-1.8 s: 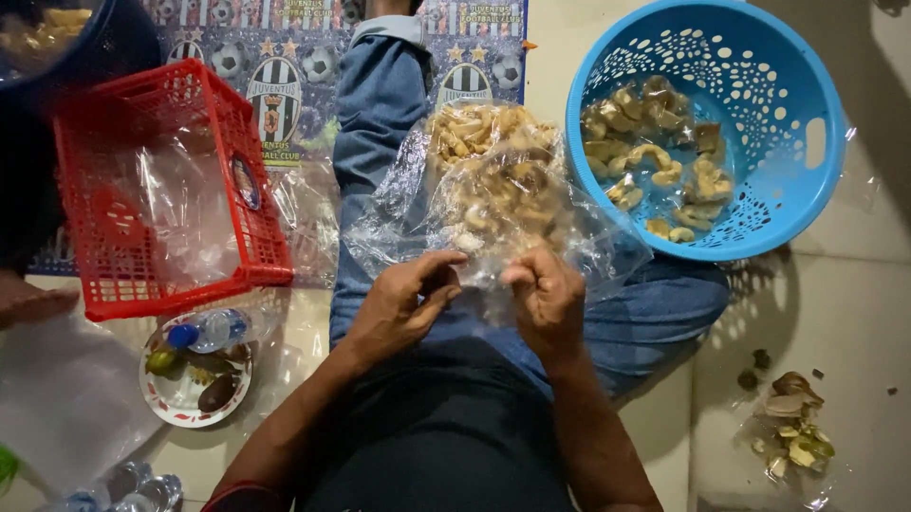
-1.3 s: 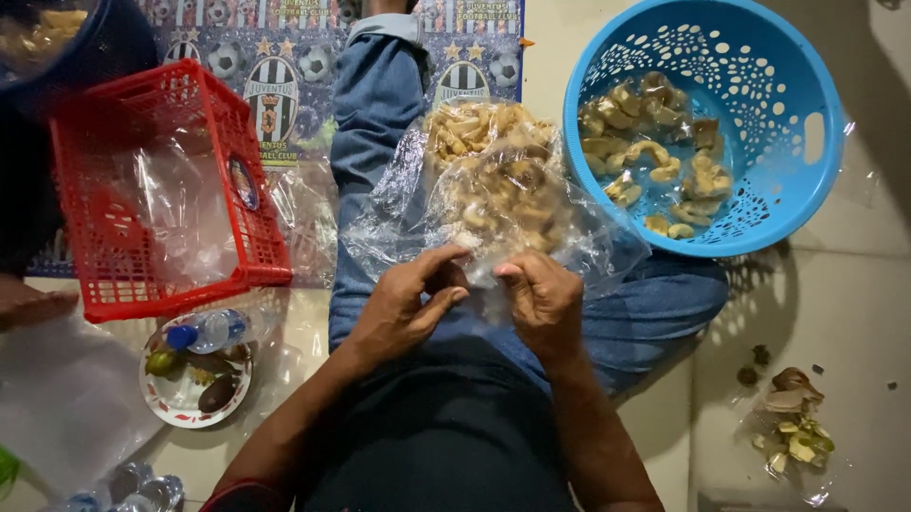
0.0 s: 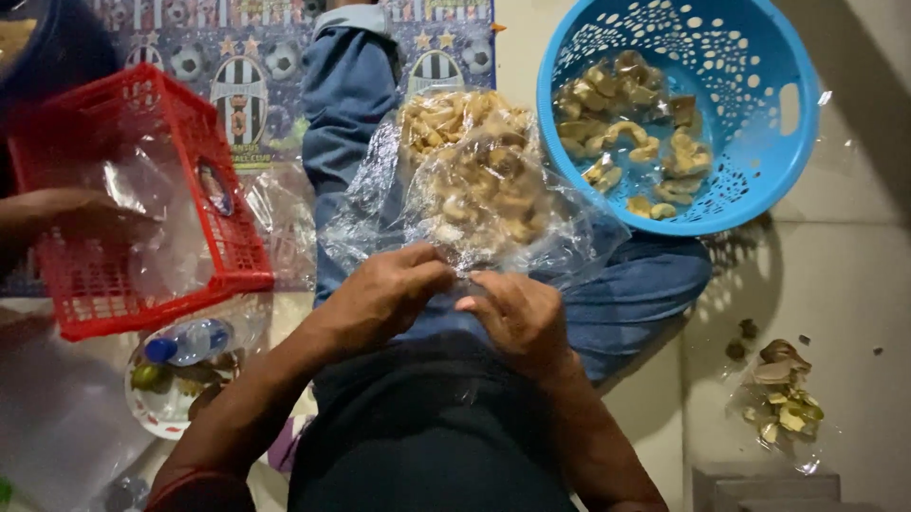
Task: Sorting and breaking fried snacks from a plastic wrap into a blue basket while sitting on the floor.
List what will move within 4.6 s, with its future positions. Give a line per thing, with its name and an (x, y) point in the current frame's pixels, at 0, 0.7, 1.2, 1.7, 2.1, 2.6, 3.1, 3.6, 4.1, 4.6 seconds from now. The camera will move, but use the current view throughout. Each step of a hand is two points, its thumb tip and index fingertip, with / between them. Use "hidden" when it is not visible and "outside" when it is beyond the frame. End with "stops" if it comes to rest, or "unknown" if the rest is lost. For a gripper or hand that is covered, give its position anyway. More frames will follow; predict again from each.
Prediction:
small clear plastic pouch: (461, 284) (467, 280) (458, 269) (394, 257) (392, 257) (396, 260) (406, 264) (410, 264) (429, 269) (450, 277)
rounded golden fried snack piece: hidden hidden hidden hidden hidden hidden hidden hidden (546, 268) (465, 271)
left hand: (447, 286)/(449, 294) (459, 298)/(478, 267) (437, 274)/(430, 281) (366, 238)/(368, 245) (365, 240)/(366, 248) (372, 243)/(370, 252) (382, 254)/(380, 263) (385, 252)/(383, 259) (412, 250)/(405, 260) (430, 268)/(426, 273)
right hand: (460, 297)/(472, 288) (473, 298)/(480, 298) (478, 294)/(484, 277) (530, 244)/(523, 217) (467, 209)/(473, 195) (504, 270)/(479, 253) (491, 161)/(485, 137) (499, 178)/(503, 156) (555, 280)/(558, 255) (475, 294)/(487, 256)

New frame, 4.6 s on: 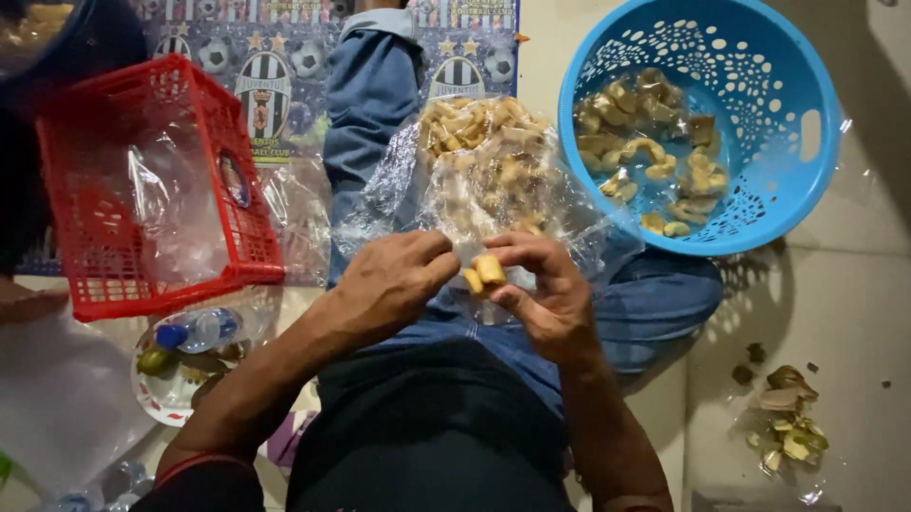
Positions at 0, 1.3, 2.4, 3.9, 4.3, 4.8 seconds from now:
small clear plastic pouch: (467, 277) (474, 282) (483, 282) (484, 278) (485, 273) (473, 262)
left hand: (448, 267)/(443, 272) (462, 269)/(457, 276) (483, 271)/(485, 272) (498, 260)/(500, 262) (462, 238)/(439, 162) (466, 259)/(444, 213)
right hand: (493, 295)/(506, 258) (468, 304)/(481, 270) (473, 301)/(479, 270) (465, 317)/(462, 309) (494, 288)/(482, 280) (486, 278)/(498, 270)

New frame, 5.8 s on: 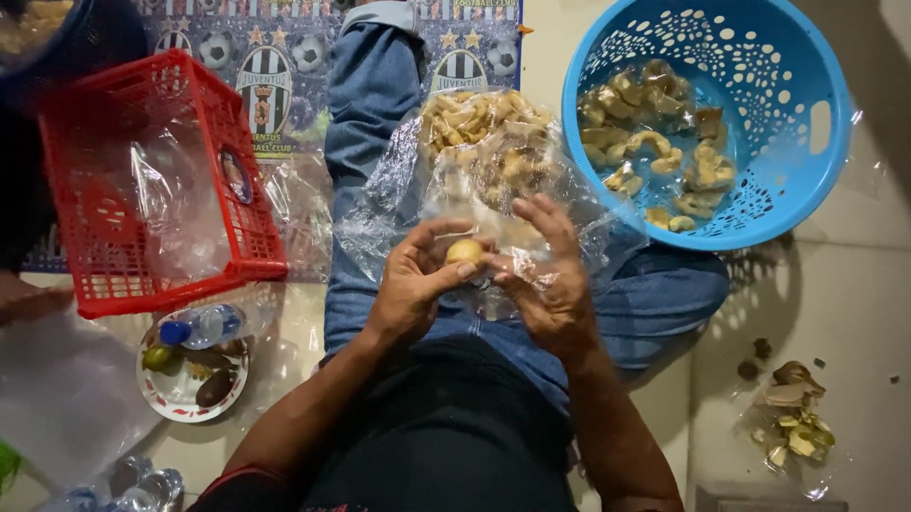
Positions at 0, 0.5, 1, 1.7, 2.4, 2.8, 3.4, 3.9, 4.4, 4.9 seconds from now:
small clear plastic pouch: (487, 256) (485, 255) (488, 260) (428, 239) (443, 255) (457, 262) (465, 265) (466, 265) (469, 273) (475, 268)
rounded golden fried snack piece: (464, 255) (448, 255) (441, 259) (383, 245) (405, 259) (413, 260) (421, 265) (424, 267) (434, 268) (436, 267)
curly golden fried snack piece: hidden hidden hidden hidden hidden (589, 291) (514, 269) (502, 276) (472, 274) (468, 265)
left hand: (477, 267)/(465, 219) (469, 258)/(451, 219) (447, 265)/(438, 221) (360, 222)/(377, 210) (390, 243)/(395, 231) (396, 238)/(405, 227) (403, 245)/(413, 230) (408, 244)/(418, 232) (420, 248)/(427, 238) (423, 248)/(428, 238)
right hand: (489, 270)/(496, 225) (511, 271)/(512, 285) (551, 297)/(552, 256) (556, 254)/(553, 249) (527, 190)/(522, 167) (586, 298)/(613, 268) (515, 286)/(547, 253) (503, 284)/(526, 254) (492, 319)/(486, 264) (512, 290)/(521, 282)

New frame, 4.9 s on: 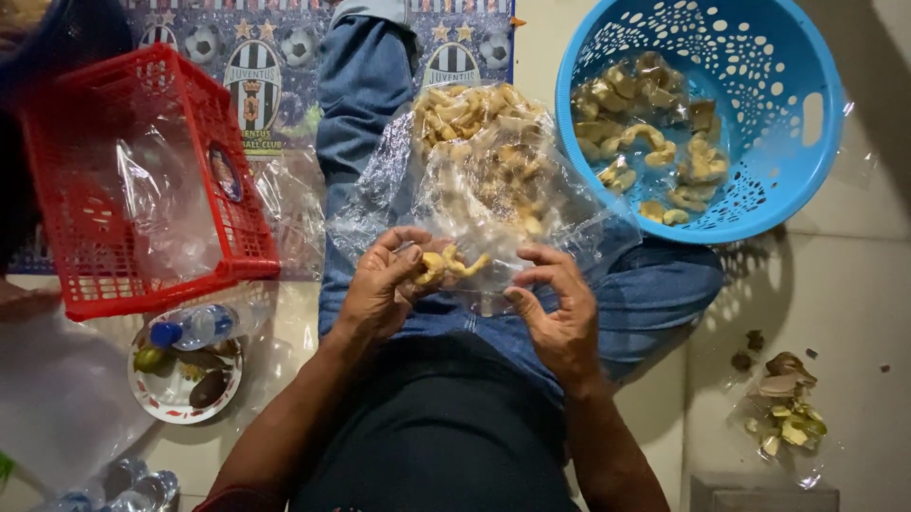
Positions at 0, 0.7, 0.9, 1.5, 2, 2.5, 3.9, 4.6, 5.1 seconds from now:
small clear plastic pouch: (470, 266) (464, 269) (462, 271) (476, 268) (477, 270) (466, 273) (441, 249) (452, 249) (465, 251)
rounded golden fried snack piece: (430, 266) (429, 272) (431, 276) (442, 276) (437, 277) (435, 269) (400, 254) (405, 250) (413, 253)
curly golden fried snack piece: (463, 263) (455, 259) (459, 265) (466, 265) (465, 270) (459, 261) (416, 241) (420, 239) (429, 242)
left hand: (417, 247)/(421, 237) (424, 258)/(426, 240) (429, 261)/(433, 243) (441, 264)/(443, 242) (439, 266)/(442, 243) (439, 271)/(440, 245) (402, 250)/(406, 233) (406, 248)/(412, 229) (418, 252)/(420, 235)
right hand: (507, 288)/(516, 280) (478, 299)/(478, 256) (481, 297)/(484, 249) (483, 291)/(491, 259) (521, 290)/(506, 278) (467, 339)/(465, 287) (509, 240)/(504, 223) (535, 224)/(538, 210) (544, 235)/(552, 218)

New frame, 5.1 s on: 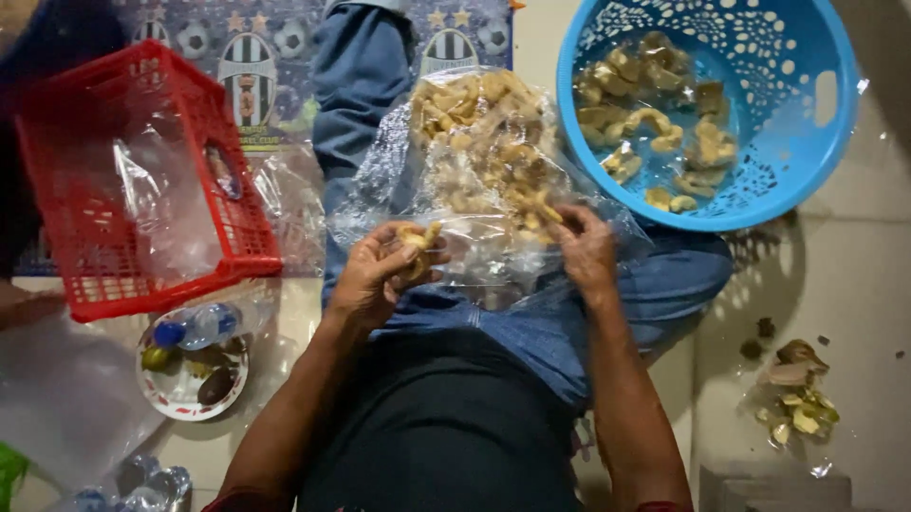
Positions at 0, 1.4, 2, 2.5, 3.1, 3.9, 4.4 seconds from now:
small clear plastic pouch: (464, 246) (471, 265) (475, 260) (471, 265) (468, 264) (471, 263) (439, 245)
rounded golden fried snack piece: (411, 249) (423, 258) (424, 262) (428, 262) (426, 263) (424, 260) (393, 247)
curly golden fried snack piece: (427, 238) (443, 246) (441, 244) (445, 250) (443, 250) (441, 254) (408, 244)
arc-shaped fried snack piece: (545, 213) (490, 276) (481, 267) (464, 271) (461, 266) (457, 264) (422, 255)
left hand: (416, 248)/(419, 230) (419, 252)/(425, 234) (422, 252)/(431, 237) (426, 256)/(434, 237) (428, 252)/(436, 234) (427, 251)/(429, 235) (393, 237)/(399, 222)
right hand: (547, 226)/(554, 208) (514, 277)/(516, 276) (503, 285)/(516, 264) (496, 274)/(491, 260) (480, 282)/(488, 253) (505, 278)/(507, 283) (594, 206)/(594, 201)

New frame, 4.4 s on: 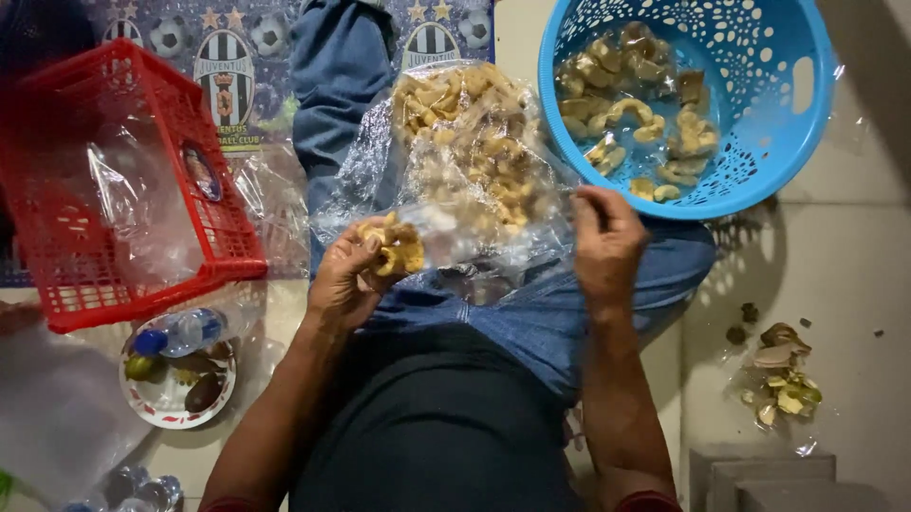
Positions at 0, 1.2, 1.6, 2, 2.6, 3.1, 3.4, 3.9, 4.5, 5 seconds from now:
small clear plastic pouch: (426, 240) (435, 249) (434, 249) (421, 243) (429, 245) (442, 250) (453, 252) (450, 262) stops
rounded golden fried snack piece: (379, 245) (387, 251) (384, 251) (371, 244) (377, 248) (385, 252) (390, 253) (396, 260) stops
curly golden fried snack piece: (394, 240) (403, 247) (400, 246) (387, 239) (393, 244) (400, 247) (406, 250) (414, 256) stops
arc-shaped fried snack piece: (408, 252) (417, 258) (414, 258) (402, 250) (407, 255) (415, 258) (423, 261) (430, 268) stops
short golden fried snack piece: hidden hidden hidden hidden hidden (536, 278) (538, 280) (471, 250) (450, 248) (452, 254)
left hand: (379, 234)/(384, 219) (386, 241)/(390, 226) (383, 243)/(385, 228) (369, 238)/(373, 221) (376, 241)/(379, 225) (384, 242)/(389, 223) (388, 244)/(392, 225) (401, 259)/(404, 235) stops
right hand: (579, 197)/(579, 191) (573, 221)/(591, 233) (579, 206)/(576, 222) (578, 189)/(575, 165) (510, 201)/(513, 193) (549, 280)/(549, 271) (555, 291)/(561, 279) (482, 260)/(490, 251) (468, 257)/(470, 256) (470, 282)/(468, 242)

